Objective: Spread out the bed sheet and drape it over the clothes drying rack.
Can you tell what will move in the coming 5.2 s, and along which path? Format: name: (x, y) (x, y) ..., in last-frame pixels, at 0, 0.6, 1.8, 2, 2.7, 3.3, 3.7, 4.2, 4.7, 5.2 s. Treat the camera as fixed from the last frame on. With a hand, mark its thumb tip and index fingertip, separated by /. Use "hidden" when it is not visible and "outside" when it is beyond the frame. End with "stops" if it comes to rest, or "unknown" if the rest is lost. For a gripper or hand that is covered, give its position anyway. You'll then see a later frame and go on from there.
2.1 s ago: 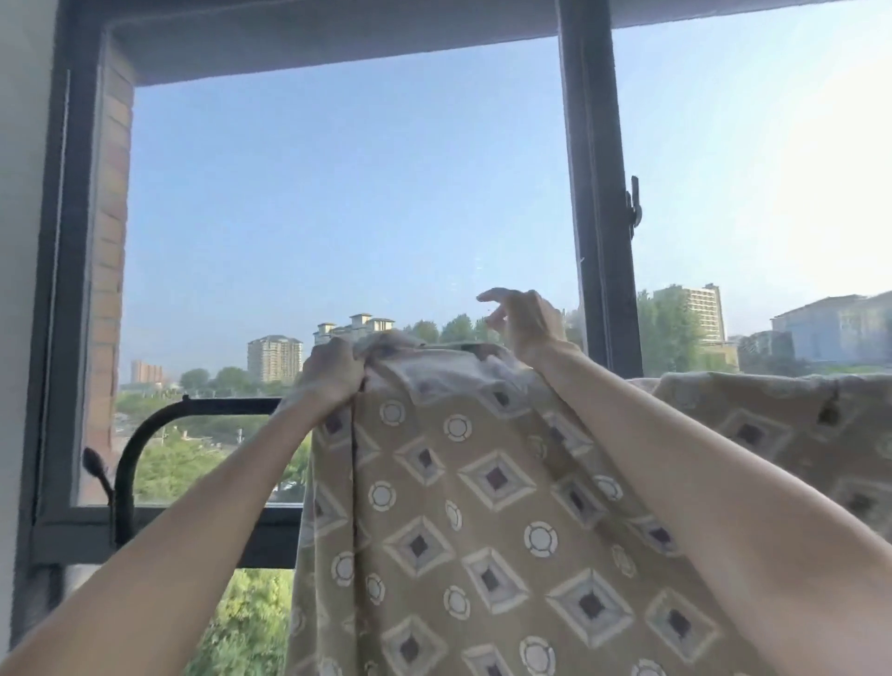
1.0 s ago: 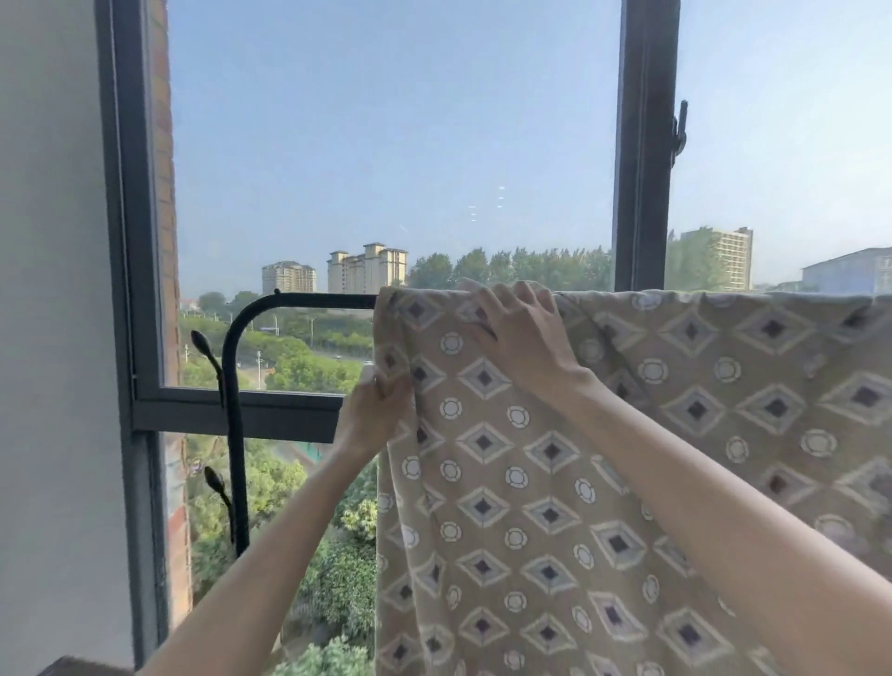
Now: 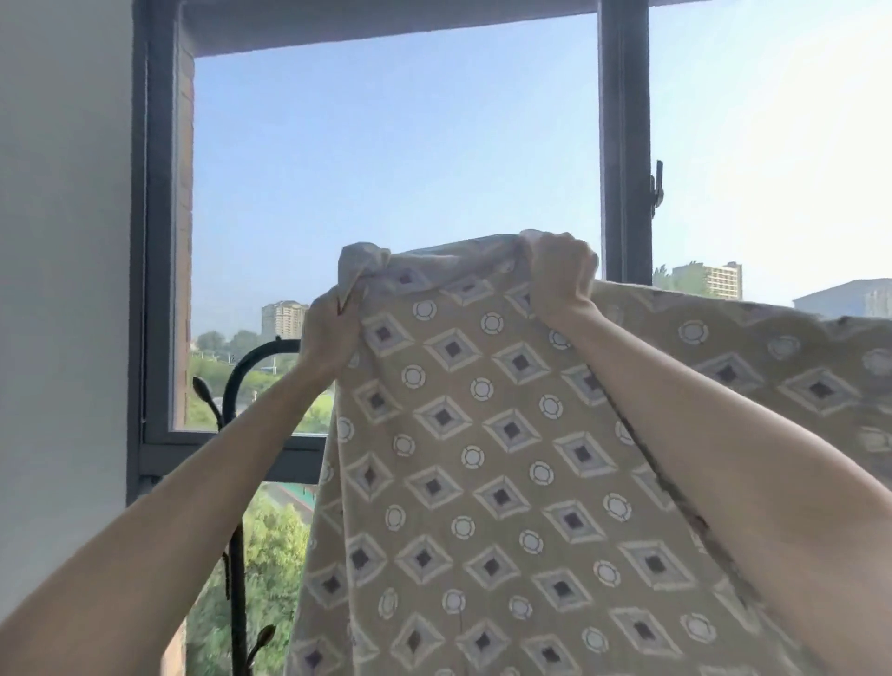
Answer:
beige diamond-patterned bed sheet: (585, 481) (550, 472) (635, 506) (736, 538) (851, 476) outside outside outside outside outside
left hand: (361, 277)/(358, 316) (350, 324)/(349, 330) (716, 372)/(723, 334) (849, 383)/(848, 333) outside outside outside outside outside outside
right hand: (551, 242)/(540, 259) (478, 324)/(472, 321) (798, 337)/(797, 321) outside outside outside outside outside outside outside

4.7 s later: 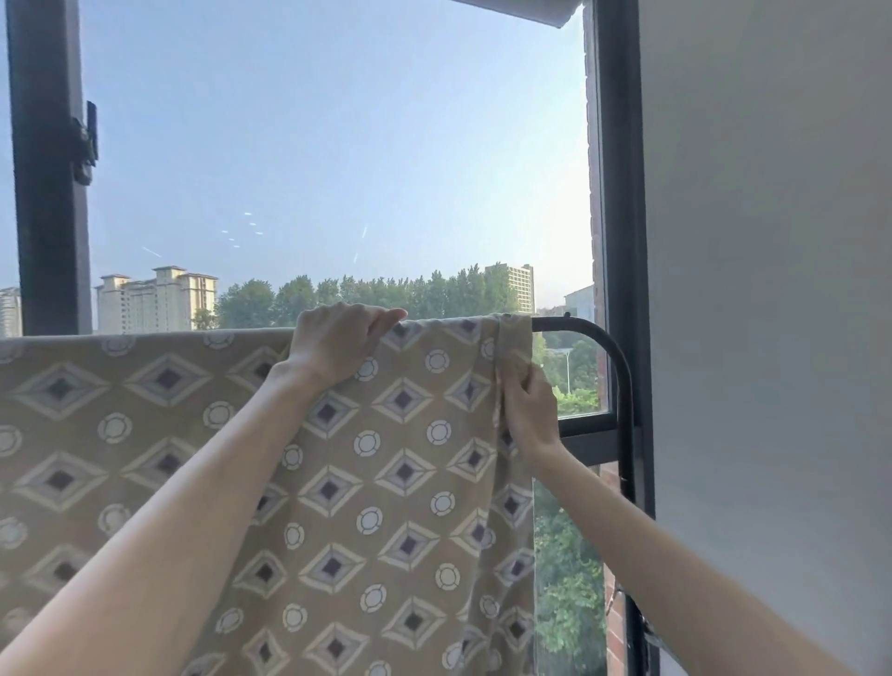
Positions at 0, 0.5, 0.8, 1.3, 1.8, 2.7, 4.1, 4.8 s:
beige diamond-patterned bed sheet: (286, 509) (298, 477) (302, 474) (331, 473) (274, 514) (56, 565) (142, 536) (160, 544)
left hand: (401, 307)/(393, 325) (411, 282)/(397, 319) (391, 280)/(363, 302) (408, 317)/(403, 326) (357, 318)/(350, 322) (93, 325)/(114, 328) (198, 316)/(220, 323) (184, 312)/(208, 318)
right hand: (501, 351)/(500, 372) (515, 230)/(516, 260) (518, 223)/(510, 252) (527, 295)/(542, 281) (388, 328)/(393, 333) (218, 322)/(233, 354) (329, 290)/(343, 302) (454, 312)/(444, 329)

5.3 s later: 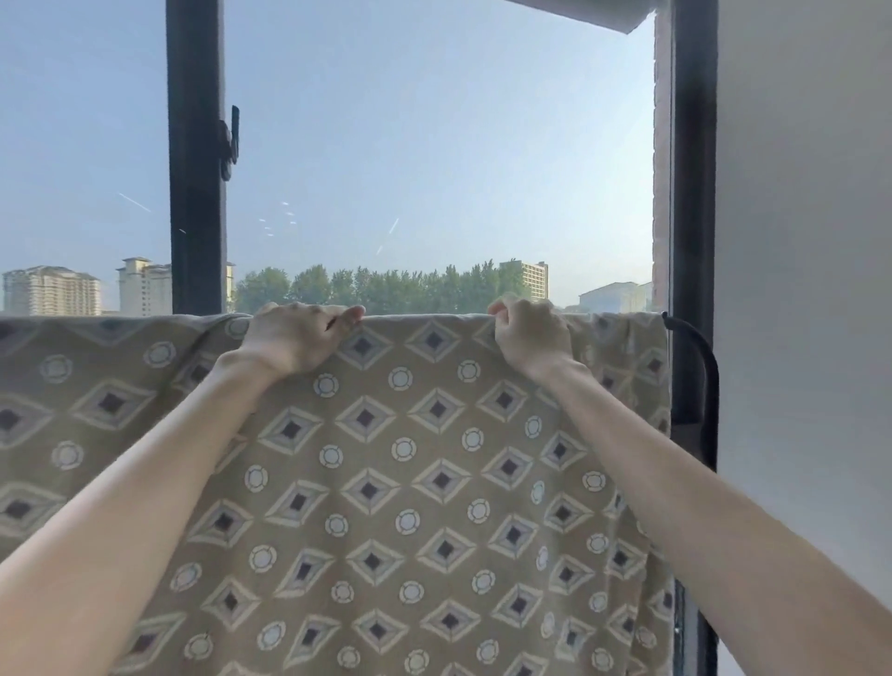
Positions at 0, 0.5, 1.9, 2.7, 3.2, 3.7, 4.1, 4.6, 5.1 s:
beige diamond-patterned bed sheet: (341, 495) (218, 529) (89, 491) (64, 522) (42, 538) (11, 557) (14, 563) outside outside
left hand: (360, 299)/(359, 298) (143, 294)/(144, 333) outside outside outside outside outside outside outside
right hand: (504, 311)/(495, 315) (235, 324)/(223, 312) (121, 294)/(143, 322) (140, 307)/(160, 331) (35, 285)/(51, 294) outside outside outside outside

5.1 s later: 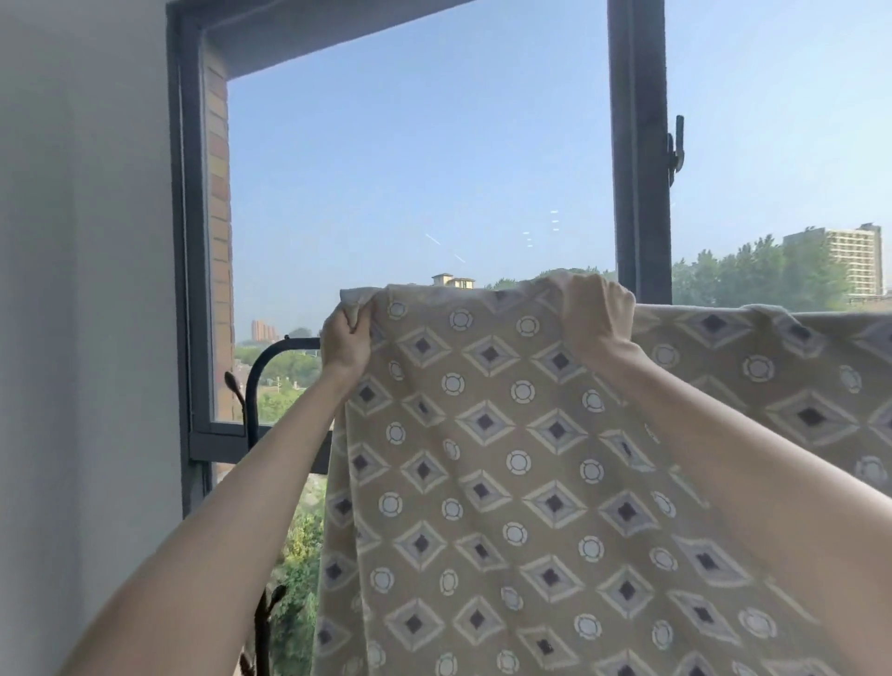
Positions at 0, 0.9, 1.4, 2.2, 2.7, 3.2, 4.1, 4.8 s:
beige diamond-patterned bed sheet: (592, 488) (589, 495) (695, 547) outside outside outside outside outside
left hand: (367, 298)/(364, 316) (353, 315)/(363, 318) (584, 348)/(591, 318) outside outside outside outside (850, 323)/(834, 313)
right hand: (576, 288)/(568, 303) (496, 312)/(522, 342) (713, 327)/(700, 301) outside outside outside outside outside

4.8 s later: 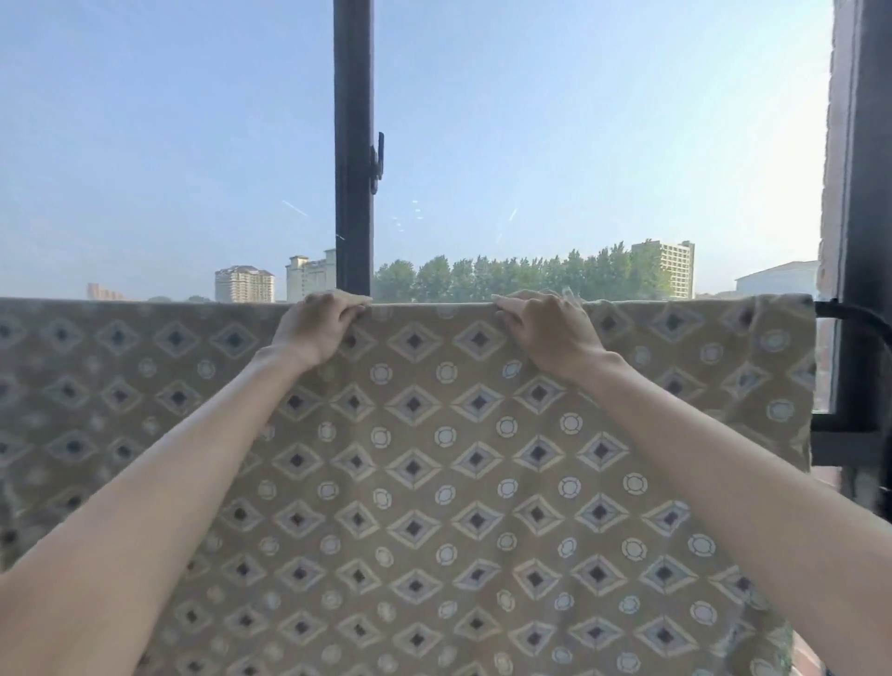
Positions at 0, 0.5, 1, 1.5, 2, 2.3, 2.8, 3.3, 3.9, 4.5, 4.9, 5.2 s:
beige diamond-patterned bed sheet: (411, 488) (398, 444) (393, 437) (339, 456) (266, 459) (226, 458) (218, 455) (149, 461) (81, 467) (91, 481) (108, 486) (132, 479)
left hand: (362, 305)/(373, 298) (363, 270)/(371, 274) (371, 287)/(331, 307) (272, 295)/(282, 316) (127, 312)/(147, 291) (129, 303)/(147, 294) (125, 292)/(137, 299) (62, 279)/(26, 316) outside outside outside/(8, 287) (59, 318)/(76, 292)
right hand: (499, 310)/(493, 298) (481, 270)/(479, 293) (452, 284)/(468, 312) (338, 301)/(343, 296) (197, 317)/(205, 300) (202, 306)/(213, 303) (185, 289)/(185, 295) (92, 295)/(131, 323) outside/(64, 315) (25, 313)/(85, 311) (74, 303)/(118, 313) (118, 303)/(152, 307)

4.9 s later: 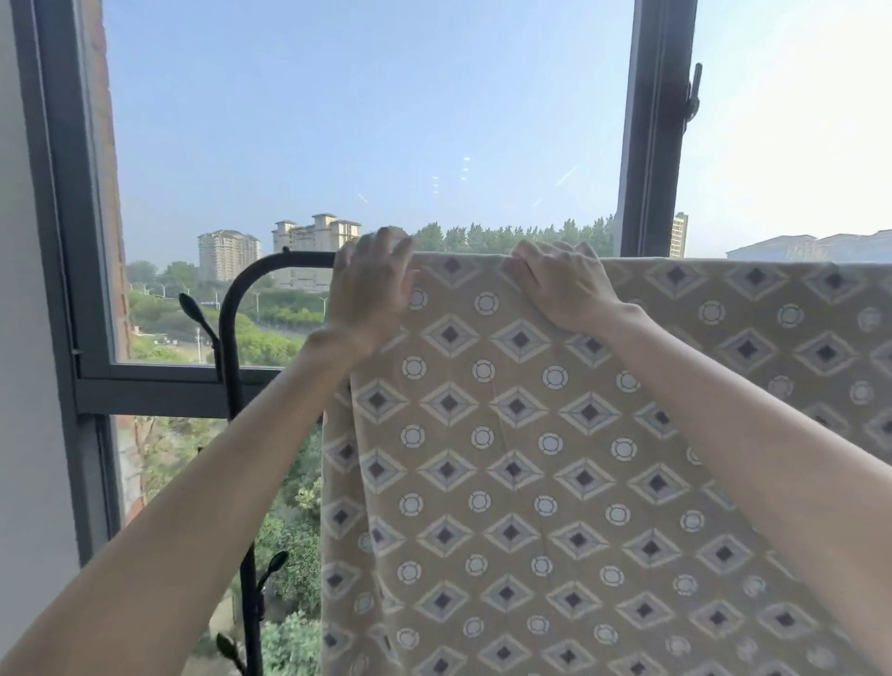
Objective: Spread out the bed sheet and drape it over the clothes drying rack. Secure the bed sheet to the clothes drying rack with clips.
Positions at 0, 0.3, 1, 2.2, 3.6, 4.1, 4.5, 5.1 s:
beige diamond-patterned bed sheet: (606, 474) (629, 465) (771, 458) outside outside outside outside outside
left hand: (414, 266)/(411, 235) (457, 274)/(471, 244) (735, 279)/(713, 257) outside outside outside outside outside
right hand: (505, 256)/(519, 270) (574, 257)/(572, 263) (866, 264)/(828, 255) outside outside outside outside outside

